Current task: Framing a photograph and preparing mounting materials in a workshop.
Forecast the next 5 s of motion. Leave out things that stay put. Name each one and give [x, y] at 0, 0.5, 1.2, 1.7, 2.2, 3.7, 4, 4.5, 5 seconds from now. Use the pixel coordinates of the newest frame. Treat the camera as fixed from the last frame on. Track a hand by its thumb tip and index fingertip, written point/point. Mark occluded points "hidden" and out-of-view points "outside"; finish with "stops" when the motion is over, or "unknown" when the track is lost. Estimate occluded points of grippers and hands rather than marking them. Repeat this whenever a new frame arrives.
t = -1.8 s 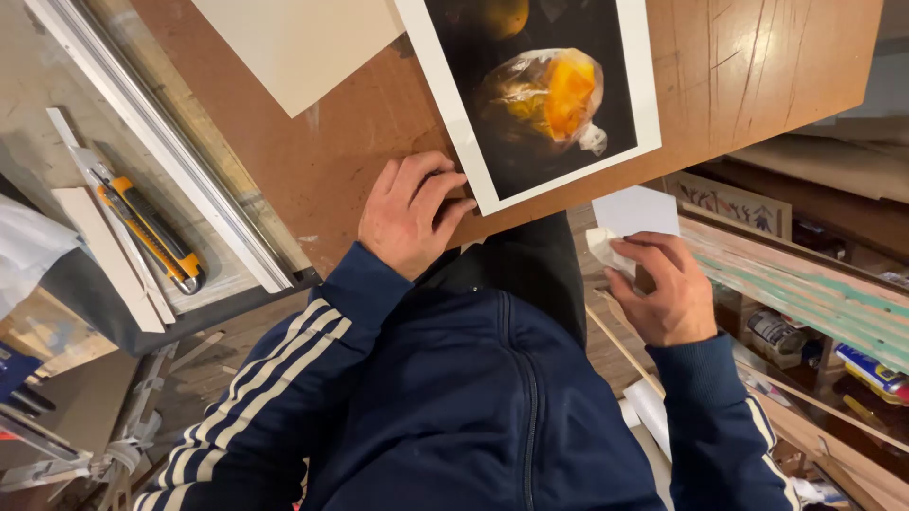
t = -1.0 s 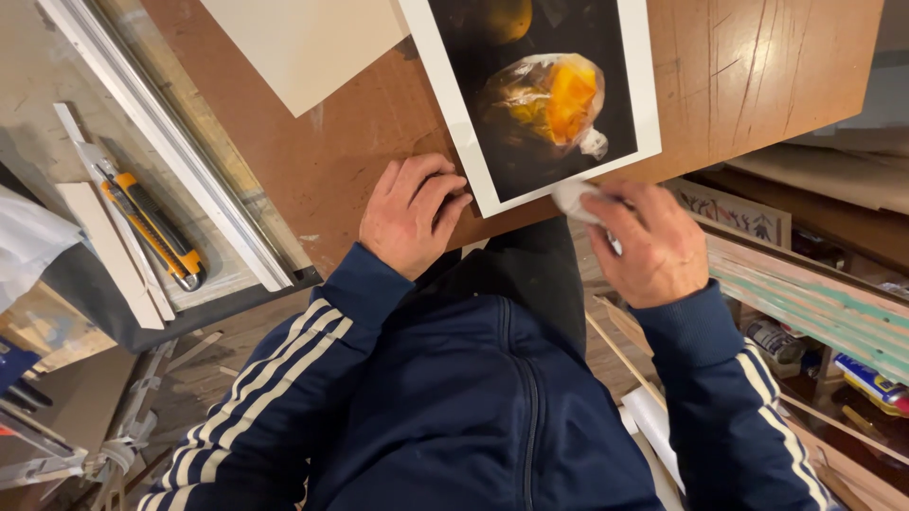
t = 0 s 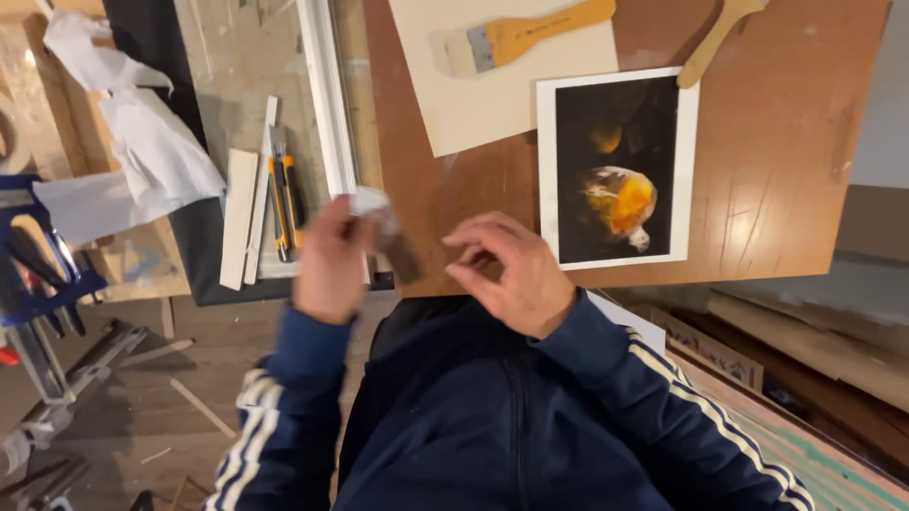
brown sanding strip with white tissue: [386, 230] [424, 258] [439, 259] stops
wide brush with orange bristles: [724, 26] [709, 38] [760, 12] [774, 1] stops
orange-handled brush with white bristles: [520, 35] [520, 35] [520, 35] [518, 26] [610, 175] [765, 23] [691, 202] [758, 89] outside
left hand: [370, 217]/[370, 209] [423, 229]/[423, 218] [438, 232]/[439, 223] [437, 234]/[435, 224] [438, 234]/[437, 225] [435, 237]/[432, 227] [435, 235]/[432, 225] stops
right hand: [456, 269]/[453, 243] [709, 20]/[735, 33] [801, 5]/outside [582, 33]/[594, 19] [656, 202]/[635, 189] [782, 85]/[767, 59] [711, 221]/[698, 208] [814, 120]/[802, 119] [766, 185]/[753, 169]

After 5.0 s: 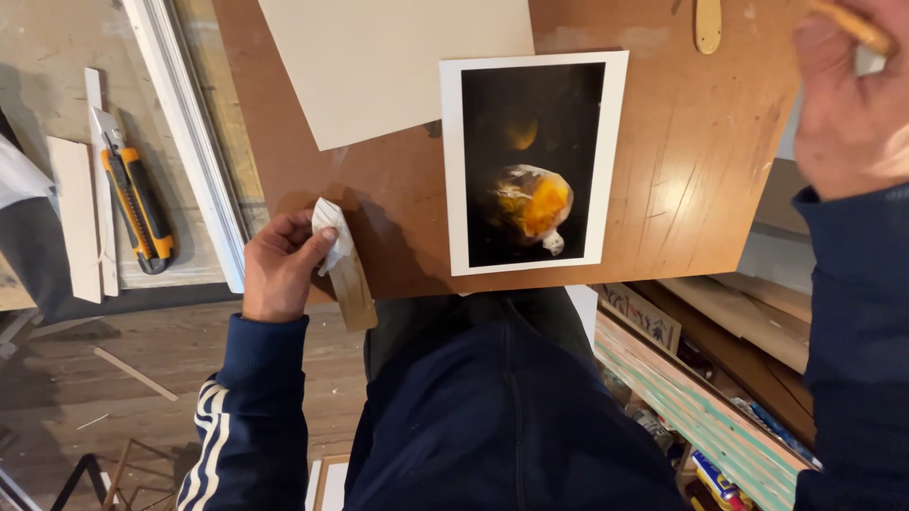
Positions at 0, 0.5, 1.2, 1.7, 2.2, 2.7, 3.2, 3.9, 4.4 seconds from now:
white-bordered photo of orange fruit: [528, 168] [528, 168] [528, 168] [528, 168] [528, 168] [528, 168] [528, 168] [538, 183] [536, 188]
brown sanding strip with white tissue: [344, 263] [348, 258] [356, 324] [308, 296] [329, 219] [416, 167] [655, 181] [700, 170] [700, 170]
orange-handled brush with white bristles: [849, 24] [664, 275] [647, 83] outside outside outside stops
left hand: [328, 232]/[326, 219] [331, 231]/[322, 218] [335, 305]/[325, 287] [283, 269]/[279, 250] [324, 184]/[325, 170] [408, 121]/[407, 113] [540, 164]/[538, 169] [448, 207]/[433, 181] [448, 185]/[443, 151]
right hand: [678, 208]/[667, 188] [694, 290]/[682, 268] [644, 152]/[623, 134] outside [811, 30]/[818, 21] [600, 160]/[592, 140] [649, 201]/[666, 192] [619, 214]/[640, 191] [608, 204]/[612, 195]

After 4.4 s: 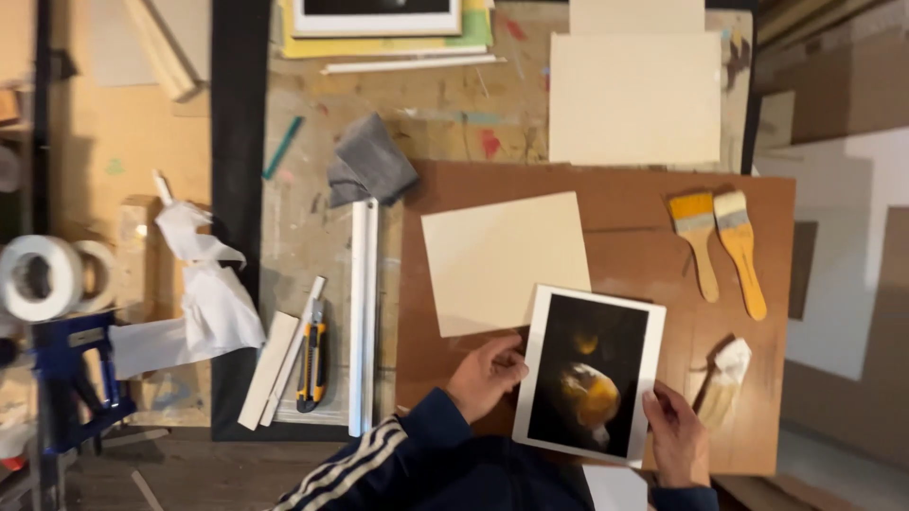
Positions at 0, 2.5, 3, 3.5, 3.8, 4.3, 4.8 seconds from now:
white-bordered photo of orange fruit: [589, 376] hidden hidden [591, 335] stops
light wooden picture frame with glass: hidden hidden hidden hidden [475, 326] [396, 398] [399, 378]
left hand: [524, 369]/[519, 341] [229, 45]/[232, 49] [237, 37]/[243, 47] [284, 184]/[346, 158] [387, 389]/[376, 325] [314, 457]/[302, 392] [313, 434]/[303, 370]

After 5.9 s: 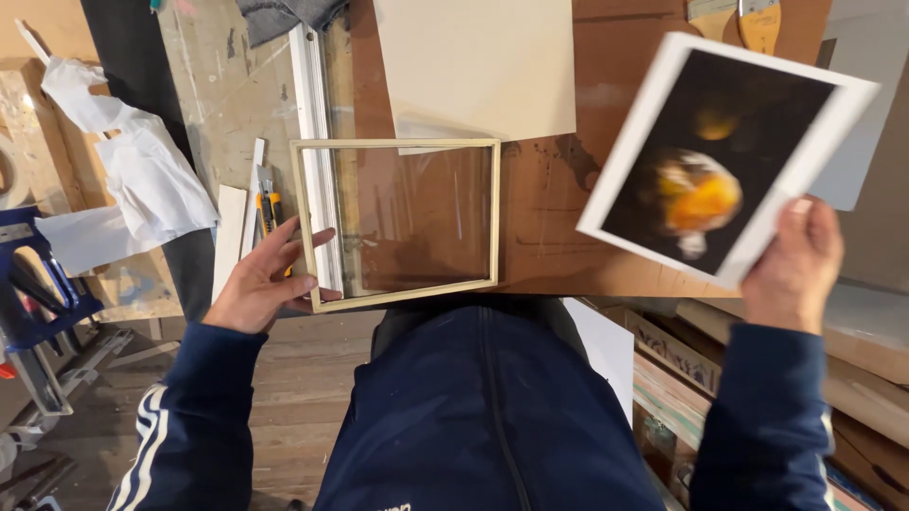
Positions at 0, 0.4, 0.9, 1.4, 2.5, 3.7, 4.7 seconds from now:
white-bordered photo of orange fruit: [717, 159] [796, 195] [803, 198] [819, 195] [523, 127] [494, 87] [474, 60]
light wooden picture frame with glass: [401, 221] [423, 235] [445, 244] [477, 82] [465, 40] stops
left hand: [307, 281]/[301, 212] [338, 321]/[325, 254] [385, 345]/[362, 271] [415, 201]/[392, 123] [417, 159]/[430, 136] [407, 150]/[404, 126] [322, 139]/[324, 137]
right hand: [791, 203]/[786, 206] [879, 249]/[858, 250] [876, 245]/[860, 245] [902, 248]/[883, 248] [610, 105]/[591, 113] [628, 66]/[589, 65] [743, 55]/[697, 62]

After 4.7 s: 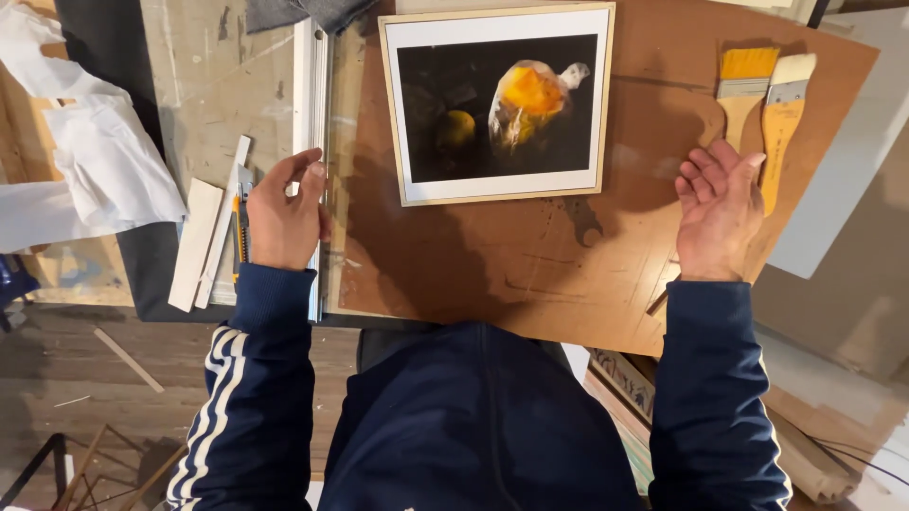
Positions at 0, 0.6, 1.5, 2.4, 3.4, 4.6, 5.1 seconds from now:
white-bordered photo of orange fruit: [497, 108] [497, 108] [498, 119] [499, 143] [499, 76] [516, 196] [513, 194]
light wooden picture frame with glass: [497, 106] [497, 106] [499, 128] [495, 147] [490, 68] [514, 198] [513, 194]
left hand: [318, 166]/[320, 158] [344, 165]/[345, 156] [397, 195]/[391, 171] [379, 229]/[374, 186] [299, 115]/[314, 64] [408, 262]/[411, 244] [386, 258]/[391, 241]
right hand: [763, 158]/[714, 145] [742, 153]/[693, 146] [599, 188]/[596, 164] [592, 218]/[592, 192] [608, 204]/[622, 177] [620, 234]/[615, 223] [598, 306]/[594, 293]

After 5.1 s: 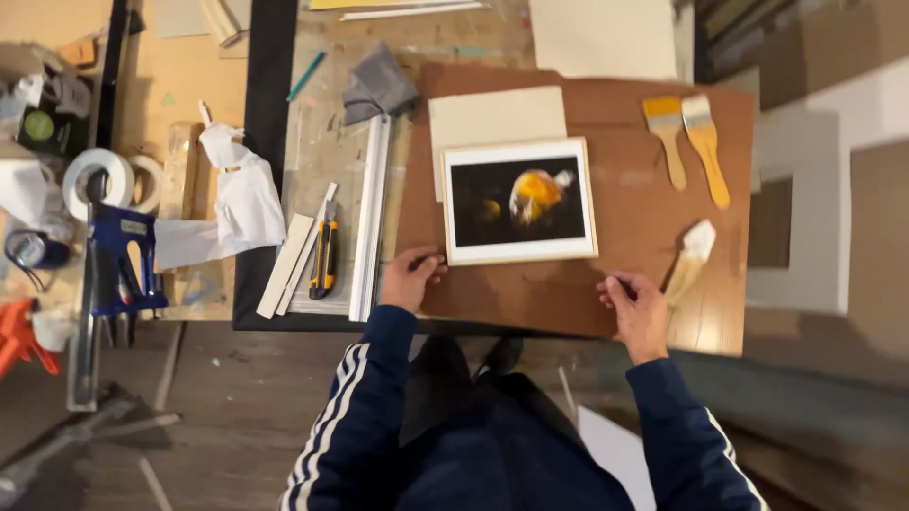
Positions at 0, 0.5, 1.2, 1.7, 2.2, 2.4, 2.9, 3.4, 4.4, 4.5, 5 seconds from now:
left hand: [432, 267]/[435, 257] [425, 272]/[427, 267] [411, 464]/[428, 467] unknown
right hand: [614, 285]/[609, 279] outside outside outside outside outside outside outside [349, 5]/[330, 8] [289, 44]/[276, 48] [266, 34]/[268, 46]

